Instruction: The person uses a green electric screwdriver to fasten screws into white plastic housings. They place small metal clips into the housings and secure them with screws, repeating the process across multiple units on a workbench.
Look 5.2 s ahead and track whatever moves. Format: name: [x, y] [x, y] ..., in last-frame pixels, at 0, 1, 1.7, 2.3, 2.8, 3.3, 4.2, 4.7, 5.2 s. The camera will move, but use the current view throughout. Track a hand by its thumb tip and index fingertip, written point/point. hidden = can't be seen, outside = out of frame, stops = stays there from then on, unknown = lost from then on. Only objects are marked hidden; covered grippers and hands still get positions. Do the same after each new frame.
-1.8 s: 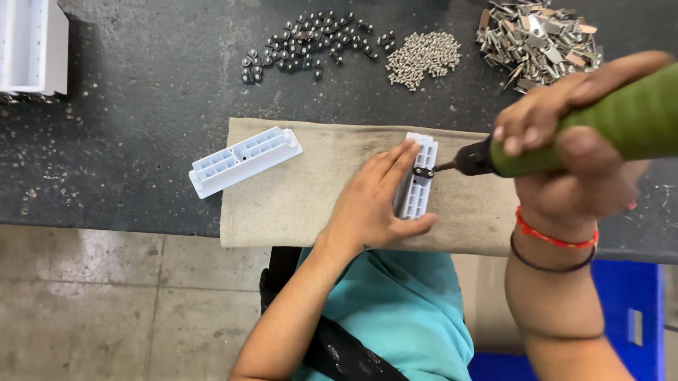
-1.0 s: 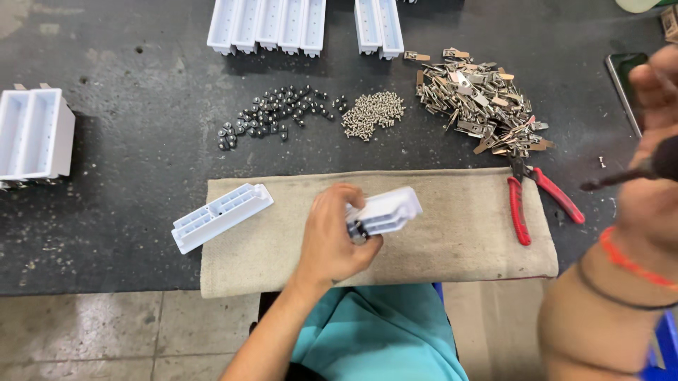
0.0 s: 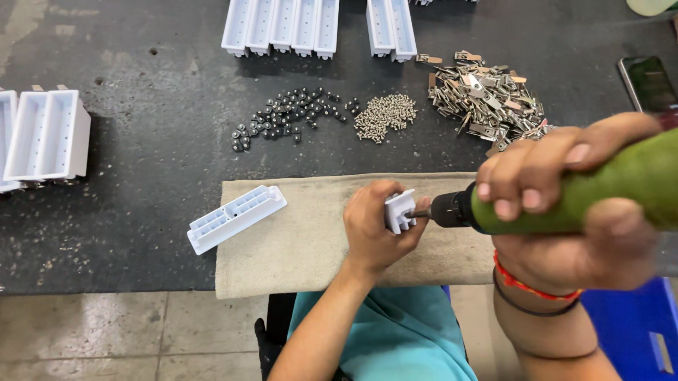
green electric screwdriver: [577, 194] [668, 134] [623, 59] stops
white plastic housing: [398, 212] [382, 217] [387, 228] [390, 229] [395, 225] [400, 226] [399, 226] [400, 231] [393, 236]
small metal clip: hidden hidden [448, 150] [431, 199] [432, 199] [425, 197] [412, 228] [407, 234] [401, 238]
left hand: [426, 203]/[400, 190] [422, 215]/[383, 188] [418, 234]/[382, 191] [418, 234]/[385, 191] [423, 232]/[388, 189] [428, 231]/[393, 191] [414, 236]/[394, 190] [417, 248]/[403, 204] [421, 241]/[404, 207]
right hand: [617, 211]/[572, 180] [656, 147]/[566, 122] [456, 154]/[454, 148] [423, 205]/[425, 192] [416, 198]/[428, 187] [439, 213]/[445, 190] [411, 246]/[422, 232] [408, 246]/[417, 236] [411, 136]/[410, 125]

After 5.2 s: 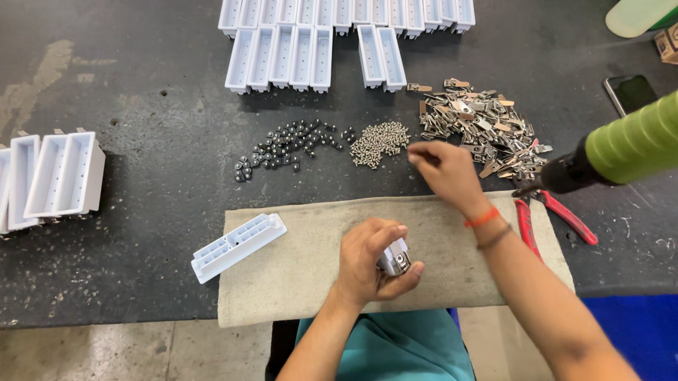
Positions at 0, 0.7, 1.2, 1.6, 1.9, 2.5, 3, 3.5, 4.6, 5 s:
green electric screwdriver: [636, 146] [636, 146] [636, 146] [636, 146] [636, 146] [636, 146] [636, 146] [636, 146] [560, 278] [545, 267]
small metal clip: [400, 258] [402, 262] [402, 262] [406, 257] [409, 253] [410, 256] [412, 248] [411, 252] stops
small silver screw: hidden [442, 241] [409, 261] [405, 251] [408, 255] [408, 253] [411, 255] [414, 257] stops
left hand: [421, 261]/[401, 228] [425, 264]/[401, 232] [429, 267]/[404, 231] [431, 265]/[404, 226] [430, 264]/[406, 225] [434, 265]/[409, 226] [431, 263]/[411, 224] [435, 266]/[410, 224] [438, 264]/[413, 223] [439, 259]/[413, 222]
right hand: [409, 157]/[408, 147] [445, 242]/[449, 228] [422, 272]/[415, 254] [423, 268]/[412, 251] [427, 279]/[411, 258] [430, 269]/[411, 252] [428, 275]/[418, 254] [436, 278]/[424, 261] [623, 292]/[627, 263] [589, 275]/[603, 254]

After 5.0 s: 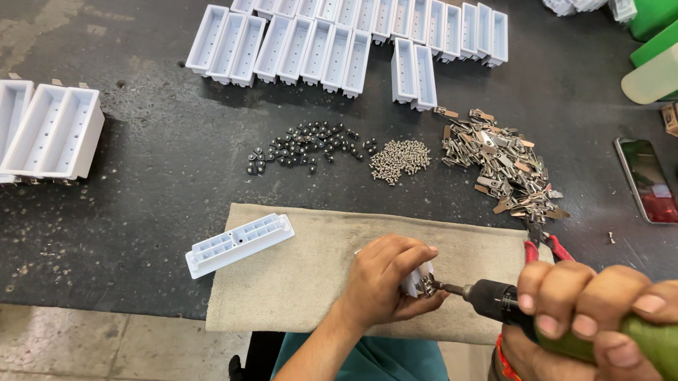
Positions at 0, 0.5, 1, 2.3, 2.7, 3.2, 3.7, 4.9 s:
green electric screwdriver: [609, 333] [599, 331] [607, 326] outside outside outside [619, 319] [611, 301]
white plastic housing: [413, 278] [415, 278] [418, 275] [402, 259] [409, 277] [403, 279] [419, 275] [424, 271]
small metal clip: [426, 284] [433, 284] [433, 281] [409, 264] [419, 283] [411, 286] [428, 280] [432, 275]
left hand: [448, 291]/[431, 249] [452, 292]/[438, 251] [454, 289]/[440, 247] [439, 277]/[416, 233] [438, 287]/[422, 249] [432, 290]/[416, 252] [452, 285]/[433, 245] [455, 280]/[437, 241]
right hand: [615, 337]/[632, 318] [587, 340]/[633, 311] [555, 325]/[607, 299] outside outside outside [604, 350]/outside [642, 318]/[660, 308]

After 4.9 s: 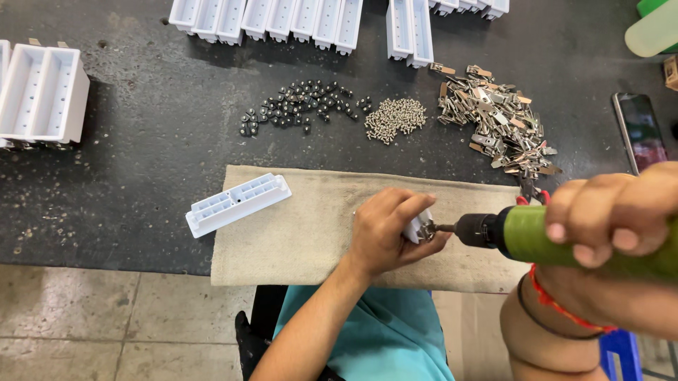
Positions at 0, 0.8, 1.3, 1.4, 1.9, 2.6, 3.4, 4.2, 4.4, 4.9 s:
green electric screwdriver: [593, 241] outside stops
white plastic housing: [417, 226] [404, 231] [392, 232] [391, 230] [395, 231] [397, 231] [386, 240] [395, 240] stops
small metal clip: [426, 230] [424, 234] [427, 223] [434, 227] [455, 203] [460, 200] [471, 196] [474, 203] [480, 200] [460, 205]
left hand: [448, 234]/[431, 196] [433, 239]/[417, 202] [416, 237]/[406, 203] [415, 235]/[403, 199] [426, 240]/[407, 200] [428, 237]/[406, 205] [418, 248]/[394, 213] [425, 249]/[403, 214] stops
right hand: [621, 257]/[639, 248] [479, 259]/[484, 246] [403, 245]/[417, 231] [408, 245]/[421, 234] [444, 212]/[454, 200] [475, 202]/[474, 202] [474, 207]/[475, 197] [458, 209]/[462, 194] [465, 208]/[472, 197] [452, 210]/[461, 202]

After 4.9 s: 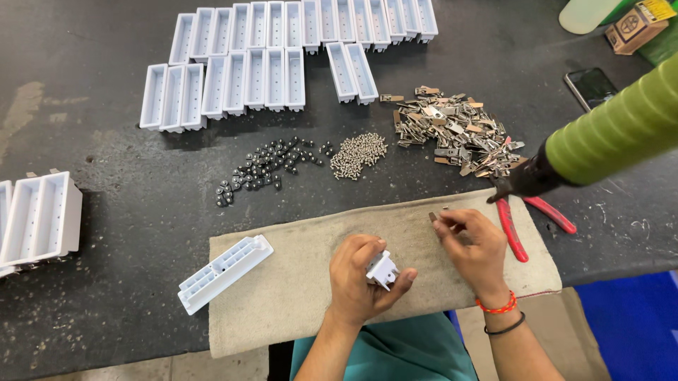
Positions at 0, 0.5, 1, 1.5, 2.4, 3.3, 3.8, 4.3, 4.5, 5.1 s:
green electric screwdriver: [617, 129] [617, 129] [547, 75] [554, 219] [535, 168] [671, 82] [536, 77] stops
white plastic housing: [381, 269] [384, 264] [383, 246] [381, 246] [386, 246] [379, 254] [374, 256] [374, 258] [374, 258] [382, 255]
small metal clip: [435, 220] [438, 224] [438, 224] [438, 224] [438, 224] [438, 224] [438, 224] [438, 224] [439, 227] [387, 255]
left hand: [415, 270]/[381, 242] [418, 260]/[383, 236] [411, 241]/[378, 220] [416, 243]/[376, 219] [420, 245]/[380, 221] [413, 254]/[377, 228] [409, 255]/[373, 229] [409, 261]/[373, 232] [410, 261]/[374, 232] [401, 263]/[379, 229]
right hand: [438, 224]/[445, 214] [569, 168]/[574, 152] [496, 107]/[519, 76] [549, 227]/[534, 192] [523, 198]/[498, 158] [662, 11]/outside [545, 153]/[528, 126] [432, 235]/[447, 215] [442, 242]/[450, 231] [397, 273]/[405, 259]

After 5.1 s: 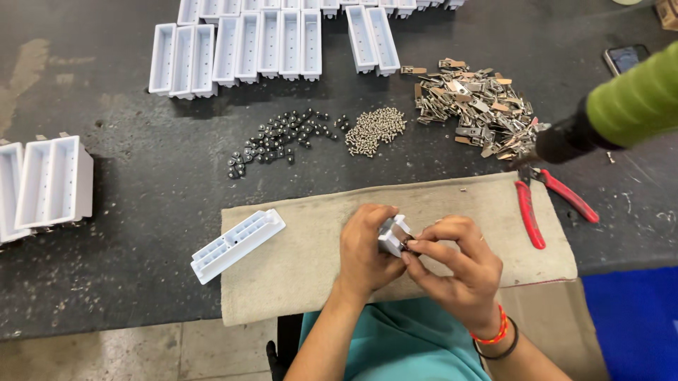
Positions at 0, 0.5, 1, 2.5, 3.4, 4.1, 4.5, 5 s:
green electric screwdriver: [636, 104] [636, 104] [636, 104] [636, 104] [636, 104] [636, 104] [636, 104] [627, 119]
white plastic housing: [394, 235] [390, 238] [385, 246] [397, 247] [400, 245] [390, 246] [397, 243] [401, 236]
small silver screw: hidden hidden hidden [395, 144] [408, 243] [399, 251] [406, 251] [410, 241]
left hand: [412, 243]/[393, 209] [413, 247]/[391, 212] [413, 265]/[390, 217] [430, 244]/[405, 216] [435, 249]/[410, 212] [419, 250]/[398, 217] [427, 242]/[404, 214] [435, 234]/[407, 206]
right hand: [409, 254]/[419, 241] [402, 258]/[409, 243] [396, 271]/[396, 250] [394, 143]/[396, 137] [423, 251]/[415, 241] [422, 271]/[406, 254] [475, 284]/[468, 269] [660, 26]/[641, 41]

